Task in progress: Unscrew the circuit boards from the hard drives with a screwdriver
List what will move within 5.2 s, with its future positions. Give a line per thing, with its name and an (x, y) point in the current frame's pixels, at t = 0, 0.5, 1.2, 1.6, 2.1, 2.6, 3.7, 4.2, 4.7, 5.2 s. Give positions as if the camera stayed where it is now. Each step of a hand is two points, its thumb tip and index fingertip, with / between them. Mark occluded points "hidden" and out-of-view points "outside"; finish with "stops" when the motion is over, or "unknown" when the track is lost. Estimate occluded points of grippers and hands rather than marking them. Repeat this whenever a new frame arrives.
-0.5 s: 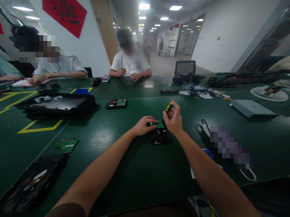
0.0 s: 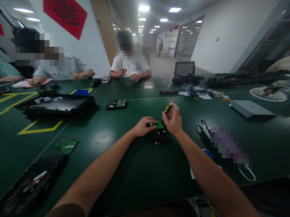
yellow and black screwdriver: (167, 110) (167, 110) (165, 111) (165, 110) (165, 111) (166, 109) (179, 106) (170, 128) (169, 130) (168, 129)
right hand: (164, 114)/(171, 102) (163, 114)/(170, 102) (162, 115)/(167, 102) (163, 114)/(167, 101) (163, 114)/(168, 102) (164, 113)/(168, 101) (175, 109)/(179, 101) (165, 135)/(168, 130) (164, 138)/(172, 139) (163, 136)/(171, 139)

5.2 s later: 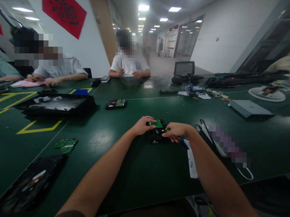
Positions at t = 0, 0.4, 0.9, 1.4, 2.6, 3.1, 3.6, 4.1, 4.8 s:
yellow and black screwdriver: (167, 129) (164, 127) (165, 121) (167, 103) (161, 108) (161, 108) (161, 108) (160, 108) (157, 106)
black hard drive with green circuit board: (158, 131) (154, 128) stops
left hand: (155, 127)/(157, 122) (151, 124)/(154, 119) (149, 122)/(151, 118) (149, 123)/(151, 118) (149, 123)/(151, 118) (149, 123)/(151, 118) (149, 122)/(151, 118) (149, 122)/(151, 118) (149, 122)/(150, 122)
right hand: (162, 135)/(170, 138) (158, 132)/(166, 135) (159, 123)/(162, 123) (164, 104)/(166, 99) (159, 111)/(165, 99) (158, 112)/(164, 99) (158, 112)/(163, 100) (157, 112)/(162, 100) (156, 109)/(157, 99)

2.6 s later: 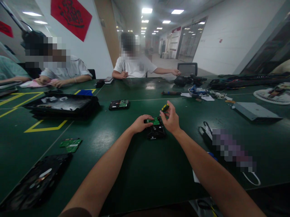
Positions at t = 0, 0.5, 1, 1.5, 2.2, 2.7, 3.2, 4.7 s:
right hand: (162, 113)/(168, 100) (162, 114)/(167, 101) (161, 113)/(167, 101) (161, 114)/(165, 101) (160, 110)/(160, 101) (159, 108)/(161, 103) (158, 103)/(156, 103) (158, 103)/(158, 106)

